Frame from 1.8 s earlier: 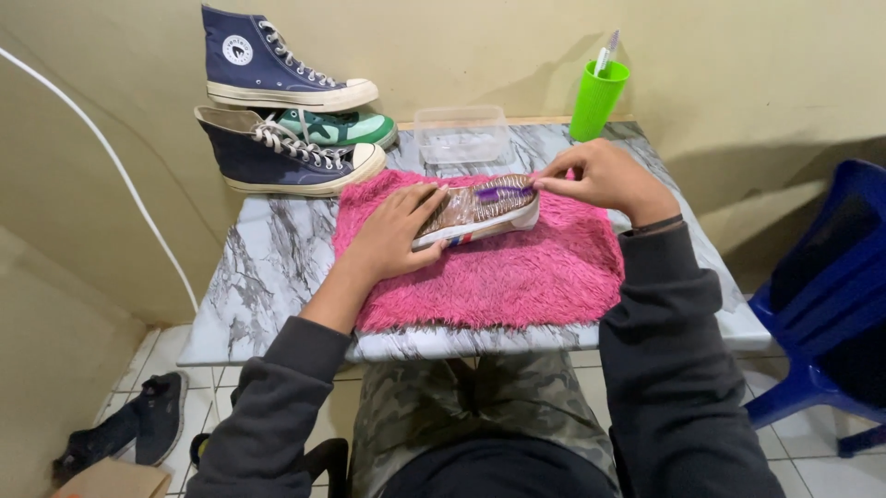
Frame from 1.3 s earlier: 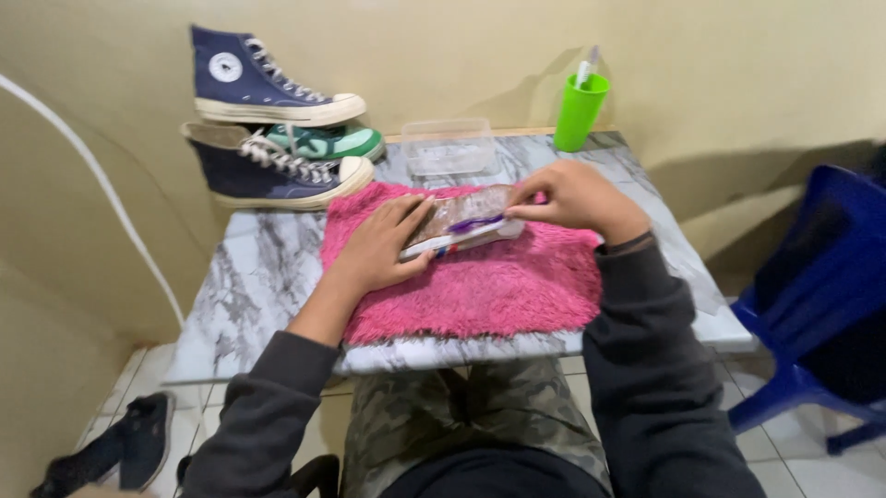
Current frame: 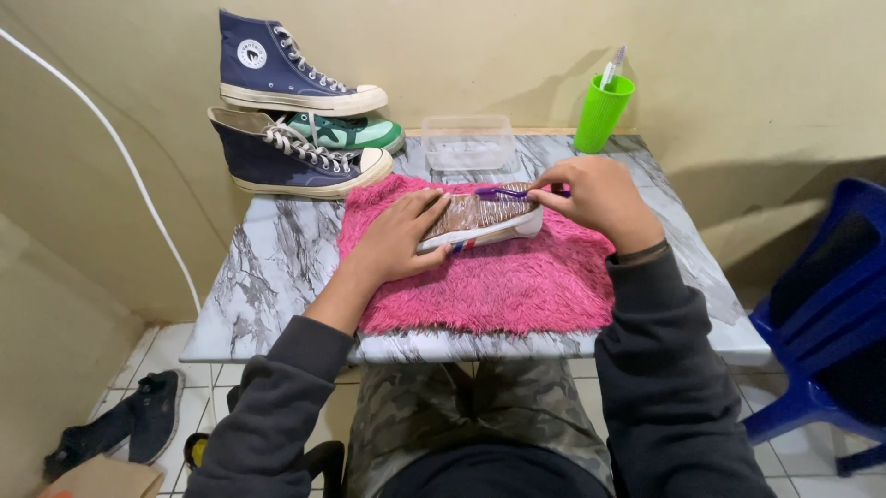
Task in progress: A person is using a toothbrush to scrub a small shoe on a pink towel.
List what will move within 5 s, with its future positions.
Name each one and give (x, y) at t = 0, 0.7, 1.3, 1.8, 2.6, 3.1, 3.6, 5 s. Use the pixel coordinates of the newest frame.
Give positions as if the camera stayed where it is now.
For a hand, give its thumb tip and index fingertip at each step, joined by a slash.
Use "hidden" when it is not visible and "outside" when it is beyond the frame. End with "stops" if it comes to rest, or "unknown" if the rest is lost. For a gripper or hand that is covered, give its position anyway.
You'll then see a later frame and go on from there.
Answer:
purple toothbrush: (523, 195) (507, 198) (513, 202) (513, 197) (478, 211) (471, 206) (470, 209) (476, 217)
left hand: (447, 252)/(451, 198) (447, 252)/(450, 198) (447, 253)/(450, 199) (447, 253)/(449, 199) (450, 256)/(429, 191) (443, 271)/(424, 177) (441, 271)/(421, 175) (447, 261)/(438, 192)
right hand: (534, 195)/(535, 192) (517, 198)/(519, 194) (529, 197)/(532, 194) (524, 197)/(536, 197) (492, 212)/(501, 211) (483, 214)/(494, 212) (482, 218)/(491, 214) (492, 225)/(494, 219)

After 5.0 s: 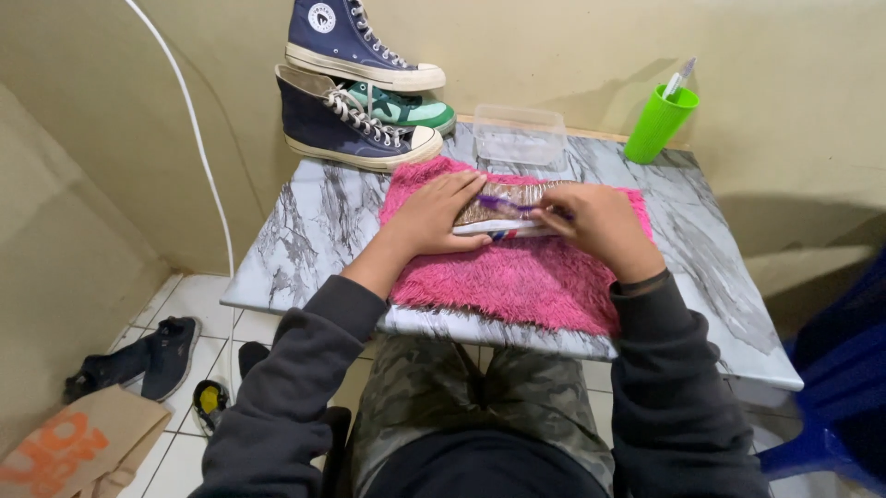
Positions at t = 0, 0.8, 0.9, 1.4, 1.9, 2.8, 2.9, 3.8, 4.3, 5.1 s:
purple toothbrush: (525, 208) (537, 208) (537, 210) (541, 221) (590, 154) (600, 152) (596, 154) (554, 130) (545, 148) (550, 199)
left hand: (486, 248)/(487, 179) (484, 224)/(495, 190) (485, 225)/(492, 192) (486, 225)/(493, 199) (458, 241)/(466, 181) (461, 184)/(458, 172) (461, 187)/(462, 179) (479, 254)/(477, 188) stops
right hand: (539, 218)/(543, 212) (547, 213)/(553, 212) (548, 216)/(554, 215) (552, 225)/(555, 219) (574, 197)/(607, 194) (586, 179)/(604, 195) (580, 186)/(606, 198) (556, 143)/(565, 130) (560, 144)/(551, 139) (566, 201)/(561, 190)

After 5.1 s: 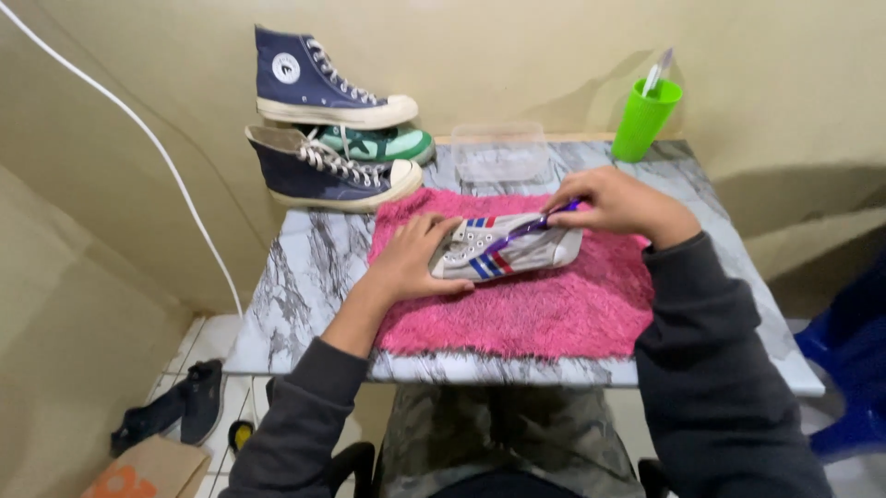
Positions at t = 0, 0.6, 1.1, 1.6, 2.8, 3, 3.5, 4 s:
purple toothbrush: (534, 224) (532, 227) (530, 230) (534, 236) (540, 239) (545, 236) (543, 228) (530, 247)
right hand: (551, 225)/(545, 213) (550, 226)/(551, 213) (549, 226)/(545, 214) (551, 234)/(549, 221) (563, 231)/(563, 219) (565, 232)/(565, 217) (562, 219)/(572, 213) (549, 241)/(556, 238)

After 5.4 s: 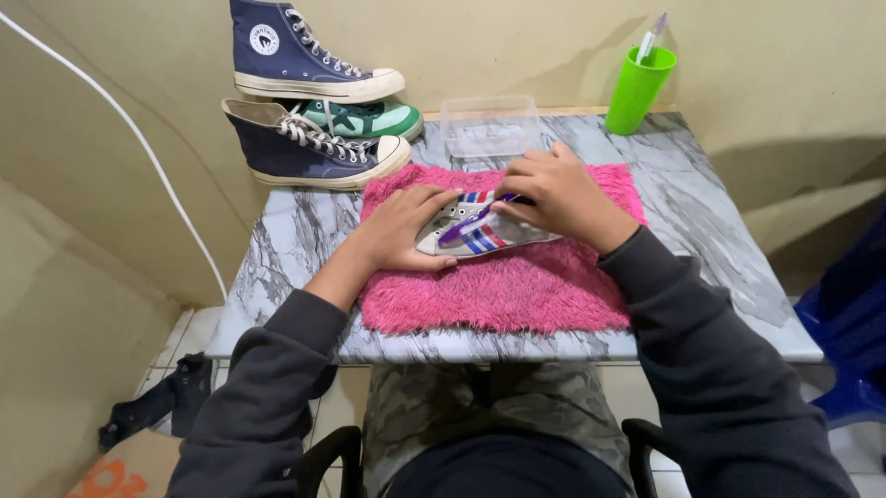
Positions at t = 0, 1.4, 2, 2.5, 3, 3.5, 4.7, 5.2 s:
purple toothbrush: (483, 217) (484, 224) (505, 223) (496, 222) (484, 226) (495, 221) (520, 197) (527, 199)
left hand: (452, 268)/(459, 194) (453, 271)/(459, 195) (451, 270)/(459, 196) (452, 269)/(459, 194) (454, 270)/(460, 194) (452, 267)/(465, 194) (461, 264)/(477, 212) (461, 264)/(474, 212)
right hand: (496, 205)/(505, 196) (503, 219)/(504, 213) (525, 216)/(522, 207) (516, 215)/(516, 208) (503, 223)/(506, 216) (517, 214)/(519, 209) (537, 188)/(549, 179) (544, 191)/(556, 184)

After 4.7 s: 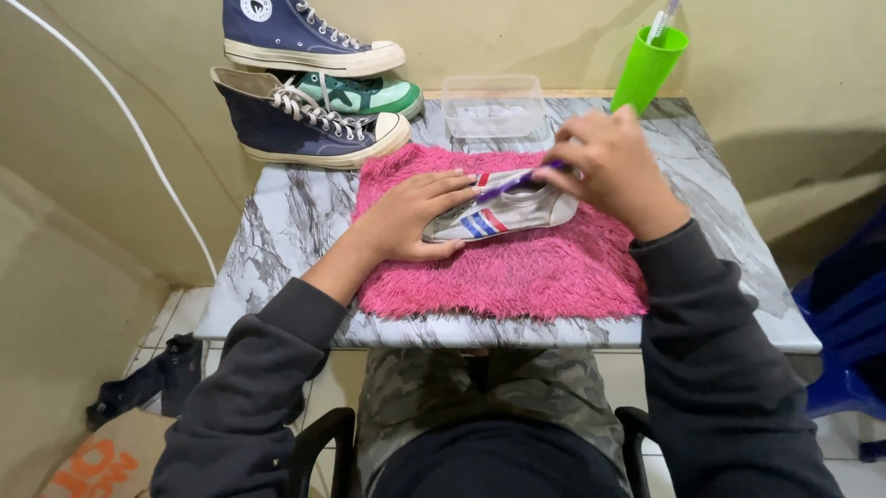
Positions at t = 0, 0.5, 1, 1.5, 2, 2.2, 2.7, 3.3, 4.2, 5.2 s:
purple toothbrush: (522, 180) (530, 182) (541, 178) (531, 172) (518, 175) (495, 194) (516, 158) (507, 180) (511, 171) (521, 166)
left hand: (460, 248)/(478, 195) (460, 248)/(475, 195) (460, 247)/(475, 194) (459, 248)/(474, 194) (458, 249)/(471, 187) (455, 251)/(462, 167) (456, 251)/(460, 166) (455, 250)/(456, 178) stops
right hand: (541, 171)/(553, 161) (547, 174)/(560, 167) (559, 170)/(574, 160) (549, 165)/(561, 157) (536, 175)/(542, 168) (511, 190)/(516, 186) (536, 160)/(536, 155) (528, 185)/(530, 182) (537, 174)/(538, 164) (543, 171)/(541, 163)

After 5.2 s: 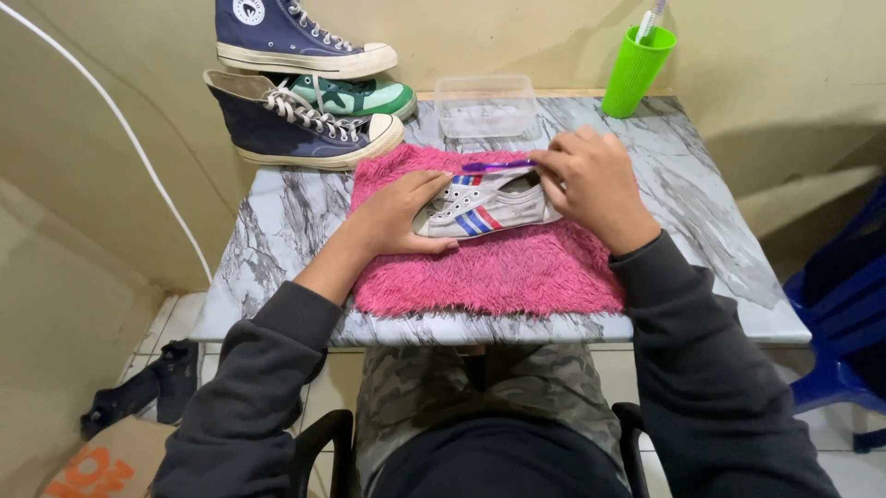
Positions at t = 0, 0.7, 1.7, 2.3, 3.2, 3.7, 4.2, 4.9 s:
purple toothbrush: (515, 165) (534, 165) (543, 166) (543, 164) (530, 166) (536, 161) (523, 178) (492, 188)
left hand: (449, 248)/(452, 179) (454, 247)/(465, 185) (453, 246)/(462, 193) (454, 246)/(462, 193) (455, 243)/(455, 203) (458, 243)/(468, 189) (456, 243)/(466, 198) (456, 241)/(438, 202)
right hand: (537, 169)/(535, 161) (555, 160)/(561, 153) (554, 163)/(571, 165) (545, 165)/(560, 169) (546, 164)/(557, 162) (552, 161)/(563, 158) (538, 178)/(548, 177) (513, 187)/(519, 188)

